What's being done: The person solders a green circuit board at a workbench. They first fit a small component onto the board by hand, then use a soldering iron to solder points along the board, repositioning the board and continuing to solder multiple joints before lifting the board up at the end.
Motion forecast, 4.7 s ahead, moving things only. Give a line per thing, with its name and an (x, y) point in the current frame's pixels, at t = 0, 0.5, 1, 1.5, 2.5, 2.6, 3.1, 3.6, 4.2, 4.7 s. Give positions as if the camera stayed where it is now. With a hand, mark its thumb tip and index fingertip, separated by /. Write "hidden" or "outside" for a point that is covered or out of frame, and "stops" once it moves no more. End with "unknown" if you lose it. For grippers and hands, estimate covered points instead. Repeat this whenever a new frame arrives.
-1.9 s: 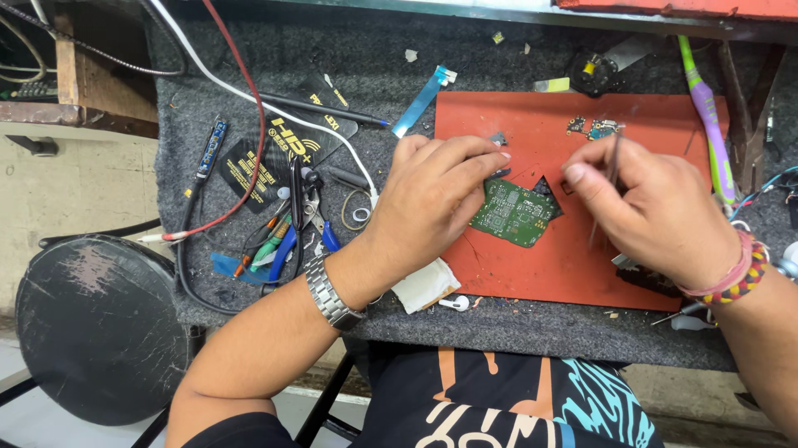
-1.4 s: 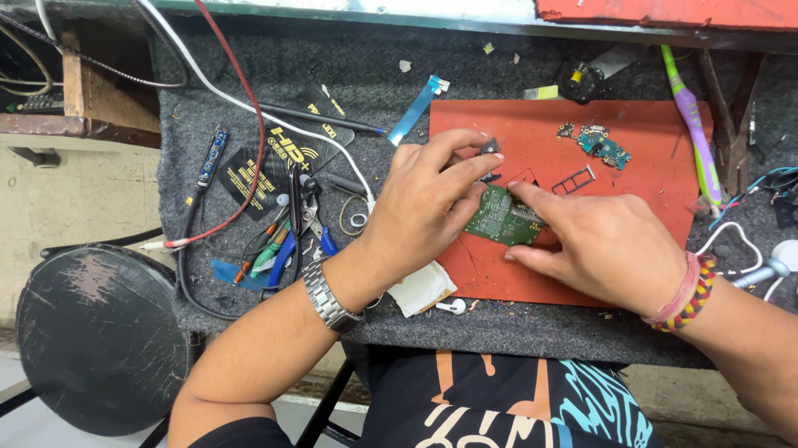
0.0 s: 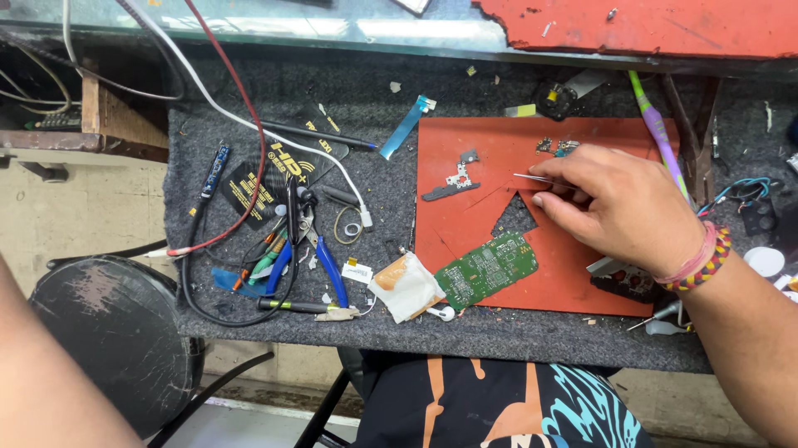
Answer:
green circuit board: (486, 270) (486, 270) (486, 270) (486, 270) (498, 257) (496, 253) (483, 165) (485, 161) (495, 179) (495, 177)
metal tweezers: (559, 183) (562, 181) (554, 198) (554, 198) (554, 198) (554, 198) (554, 198) (554, 198) hidden hidden
black soldering iron: hidden hidden outside (615, 343) (575, 215) (565, 218) (599, 179) (608, 170) (583, 193) (575, 199)
right hand: (544, 201)/(540, 176) (548, 194)/(551, 167) (553, 280)/(559, 249) (549, 320)/(560, 276) (534, 225)/(545, 200) (532, 221)/(540, 199) (573, 185)/(577, 169) (631, 182)/(567, 150) (546, 188)/(559, 175) (536, 190)/(556, 183)

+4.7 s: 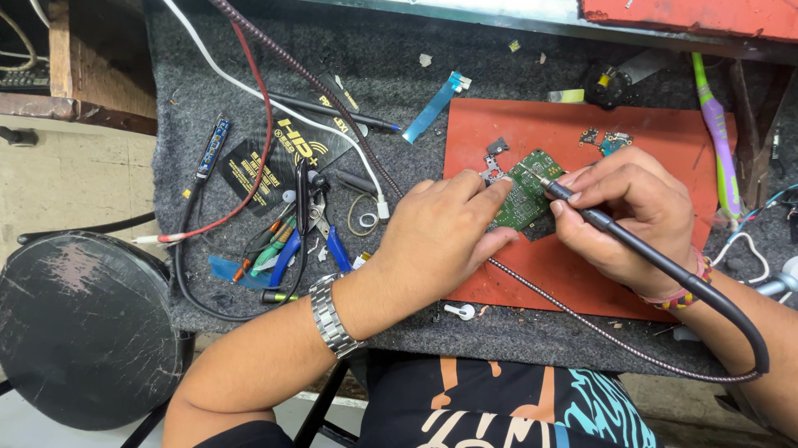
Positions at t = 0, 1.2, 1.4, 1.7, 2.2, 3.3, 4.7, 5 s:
green circuit board: (521, 194) (513, 192) (511, 176) stops
black soldering iron: (598, 219) (592, 221) (594, 214) (590, 207) (581, 204) (581, 203) (579, 205) (575, 211)
left hand: (511, 243)/(508, 183) (485, 264)/(499, 177) (491, 250)/(496, 166) (494, 234)/(497, 169) (490, 226)/(496, 171) stops
right hand: (558, 206)/(580, 202) (551, 209)/(568, 200) (556, 205)/(572, 195) (556, 202)/(569, 192) (542, 195)/(549, 185) (540, 193)/(551, 182) (538, 196)/(548, 188) (537, 205)/(546, 197)

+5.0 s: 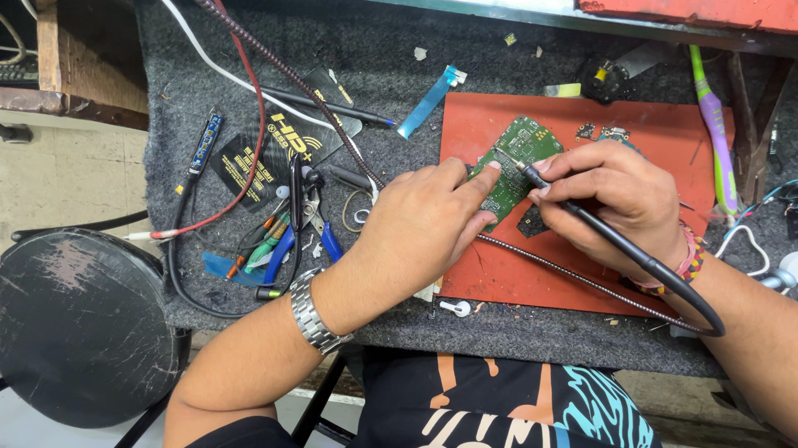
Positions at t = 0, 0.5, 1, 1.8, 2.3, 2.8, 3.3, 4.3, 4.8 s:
left hand: (489, 224)/(496, 168) (490, 224)/(497, 168) (489, 223)/(497, 167) (489, 223)/(496, 167) (491, 225)/(498, 168) (490, 225)/(495, 169) (491, 224)/(496, 168) (493, 225)/(498, 168) (509, 230)/(504, 161)
right hand: (538, 202)/(547, 195) (538, 202)/(546, 195) (536, 202)/(543, 195) (534, 202)/(543, 195) (539, 197)/(547, 191) (538, 198)/(546, 192) (538, 196)/(547, 190) (552, 192)/(570, 188) (556, 198)/(572, 190)

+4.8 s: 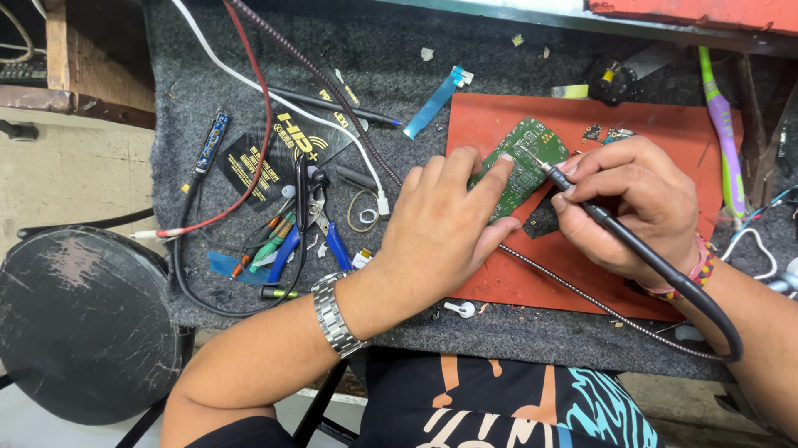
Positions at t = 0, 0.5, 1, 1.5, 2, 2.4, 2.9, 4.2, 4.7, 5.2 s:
green circuit board: (519, 168) (499, 164) (494, 165) (494, 164) (495, 164) (495, 165) (495, 165) (495, 176) stops
left hand: (512, 230)/(508, 161) (462, 193)/(490, 142) (470, 197)/(481, 142) (457, 188)/(487, 147) (465, 189)/(485, 150) (468, 189)/(485, 150) (472, 190)/(485, 151) (486, 215)/(487, 149) stops
right hand: (560, 199)/(576, 191) (549, 213)/(565, 206) (557, 211)/(568, 204) (557, 210)/(567, 202) (553, 210)/(565, 205) (552, 211)/(564, 206) (553, 210)/(565, 207) (550, 213)/(563, 209) stops

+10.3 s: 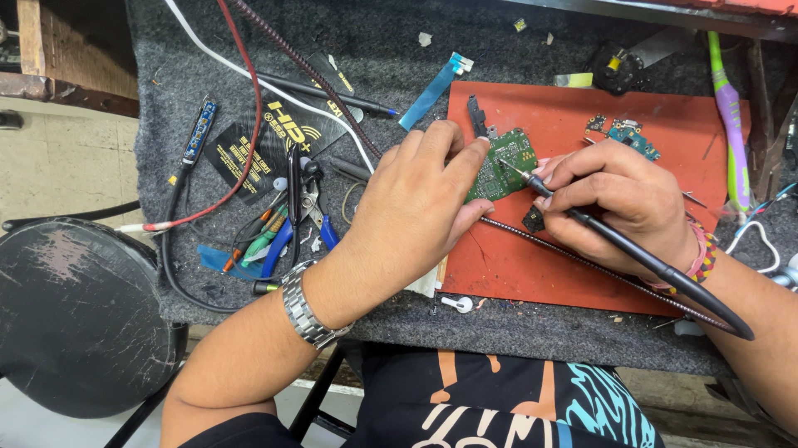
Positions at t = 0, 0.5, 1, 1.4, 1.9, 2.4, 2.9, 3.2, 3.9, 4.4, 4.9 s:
green circuit board: (496, 168) (496, 168) (496, 171) (493, 190) stops
left hand: (485, 213)/(483, 143) (485, 213)/(484, 143) (485, 214)/(480, 154) (495, 205)/(462, 125) (494, 204)/(455, 111) (493, 204)/(459, 111) stops

